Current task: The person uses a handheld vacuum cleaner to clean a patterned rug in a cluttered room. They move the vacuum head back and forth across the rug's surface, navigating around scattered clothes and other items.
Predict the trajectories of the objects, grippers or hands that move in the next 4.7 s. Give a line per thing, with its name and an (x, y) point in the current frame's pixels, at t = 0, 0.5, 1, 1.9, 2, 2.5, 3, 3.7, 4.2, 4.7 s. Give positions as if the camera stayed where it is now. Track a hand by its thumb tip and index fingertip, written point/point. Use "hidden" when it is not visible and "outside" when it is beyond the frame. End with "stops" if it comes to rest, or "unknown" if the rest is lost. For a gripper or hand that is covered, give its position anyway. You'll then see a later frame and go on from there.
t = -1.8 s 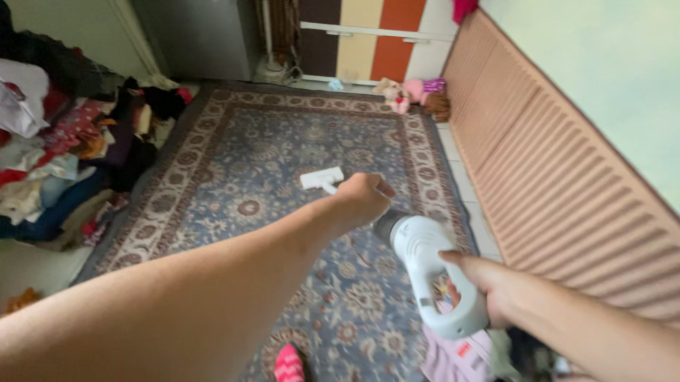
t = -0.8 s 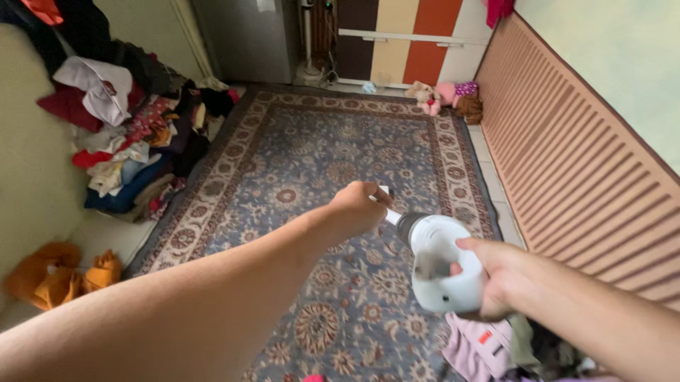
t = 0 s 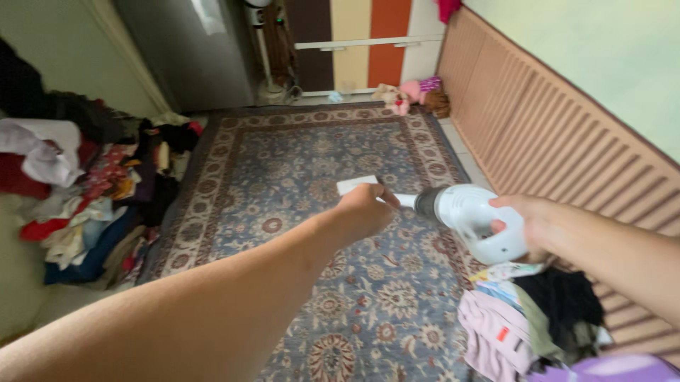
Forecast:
white handheld stick vacuum: (448, 206) outside (670, 342) (514, 218) (524, 235) (504, 167) (501, 88) (495, 82) (512, 132) (531, 216)
left hand: (394, 211)/(399, 210) (561, 301)/(568, 290) (564, 290)/(572, 280) (451, 160)/(457, 157) (456, 152)/(459, 150) (445, 118)/(449, 114) (461, 61)/(456, 64) (451, 64)/(453, 63) (456, 97)/(461, 96) (457, 159)/(466, 152)
right hand: (490, 204)/(490, 213) outside outside (555, 234)/(553, 250) (577, 256)/(575, 272) (537, 178)/(538, 189) (518, 87)/(520, 97) (512, 80)/(513, 91) (531, 138)/(530, 150) (585, 238)/(566, 267)

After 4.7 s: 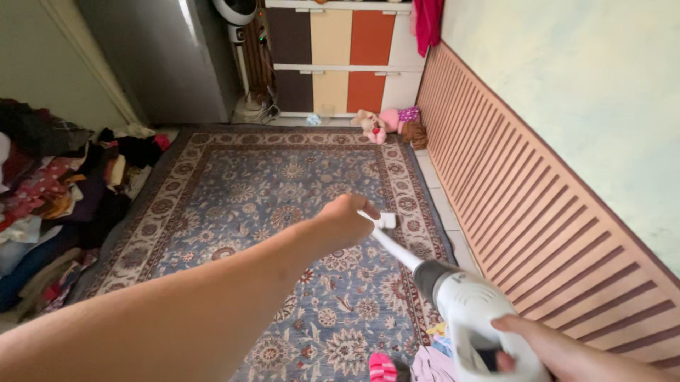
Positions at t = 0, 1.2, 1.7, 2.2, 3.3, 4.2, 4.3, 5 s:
white handheld stick vacuum: (455, 292) (399, 138) (397, 136) (413, 164) (346, 144) (342, 247) (342, 263) (232, 137)
left hand: (364, 229)/(377, 220) (337, 133)/(342, 129) (348, 132)/(352, 130) (354, 129)/(358, 128) (302, 155)/(306, 152) (253, 225)/(264, 216) (246, 215)/(251, 210) (180, 157)/(184, 151)
right hand: (507, 328)/(488, 358) (410, 138)/(415, 145) (412, 156)/(410, 160) (455, 181)/(462, 184) (367, 165)/(365, 166) unknown

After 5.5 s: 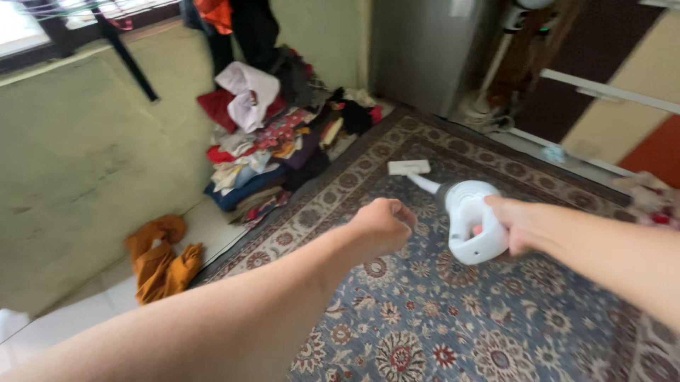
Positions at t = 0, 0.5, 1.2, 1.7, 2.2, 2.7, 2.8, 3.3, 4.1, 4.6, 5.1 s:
white handheld stick vacuum: (462, 199) outside outside outside outside hidden hidden hidden outside hidden hidden
left hand: (397, 236)/(410, 226) (372, 323)/(387, 316) outside outside outside unknown
right hand: (487, 199)/(475, 225) outside outside outside unknown

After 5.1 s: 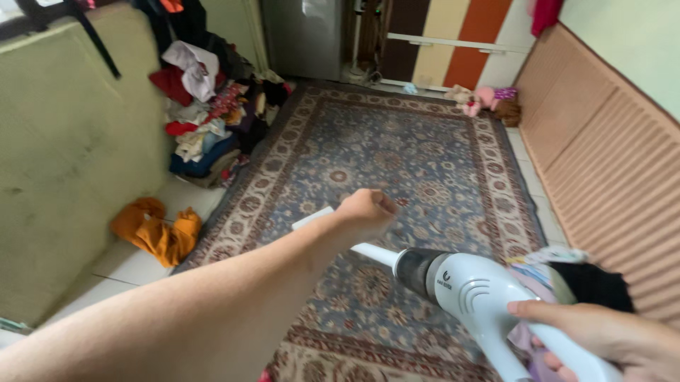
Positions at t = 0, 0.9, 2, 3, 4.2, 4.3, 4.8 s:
white handheld stick vacuum: (452, 281) (275, 148) (294, 67) (389, 197) (372, 95) (374, 88) (387, 96)
left hand: (384, 219)/(393, 214) (228, 124)/(241, 120) (249, 69)/(256, 69) (267, 123)/(284, 121) (313, 92)/(322, 91) (315, 90)/(324, 88) (324, 89)/(330, 91)
right hand: (509, 311)/(530, 343) (286, 150)/(292, 167) (305, 63)/(311, 74) (441, 206)/(435, 231) (389, 93)/(389, 102) (389, 85)/(391, 93) (402, 95)/(407, 100)

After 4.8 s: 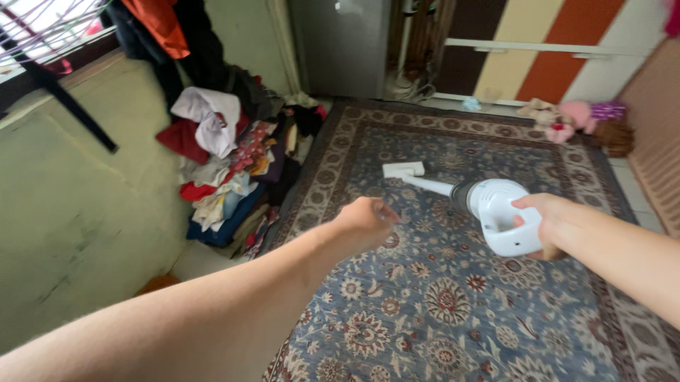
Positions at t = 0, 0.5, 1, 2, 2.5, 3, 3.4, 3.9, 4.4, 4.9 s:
white handheld stick vacuum: (483, 202) (603, 376) outside (580, 194) (650, 242) outside outside outside outside outside
left hand: (385, 229)/(394, 223) (421, 344)/(428, 333) outside (494, 231)/(505, 224) (529, 257)/(537, 250) outside outside outside outside outside
right hand: (513, 207)/(521, 213) outside outside (609, 200)/(613, 211) outside outside outside outside outside outside

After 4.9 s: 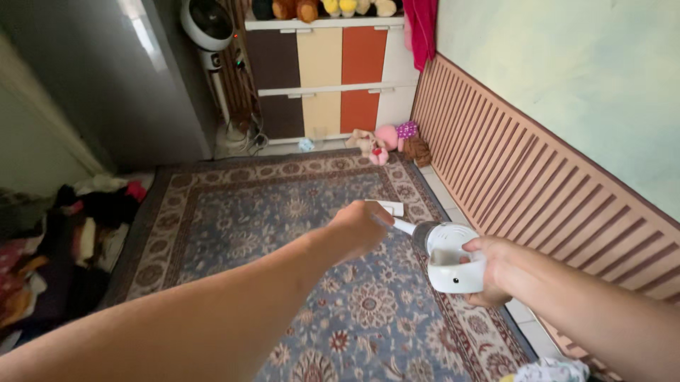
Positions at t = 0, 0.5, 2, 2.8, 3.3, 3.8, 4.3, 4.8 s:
white handheld stick vacuum: (441, 242) (418, 167) (439, 158) (451, 206) (397, 144) (395, 147) (449, 236) (509, 330)
small pink plush toy with red heart: (377, 155) (377, 155) (377, 155) (341, 175) (342, 146) stops
left hand: (380, 233)/(391, 226) (355, 156)/(367, 152) (360, 161)/(366, 157) (364, 188)/(370, 183) (356, 157)/(358, 155) (345, 163)/(351, 155) (365, 218)/(368, 214) (374, 294)/(380, 283)
right hand: (463, 247)/(466, 254) (434, 172)/(433, 180) (457, 155)/(458, 161) (493, 215)/(503, 222) (406, 147)/(409, 151) (407, 151)/(408, 156) (483, 259)/(485, 264) (559, 345)/(569, 356)

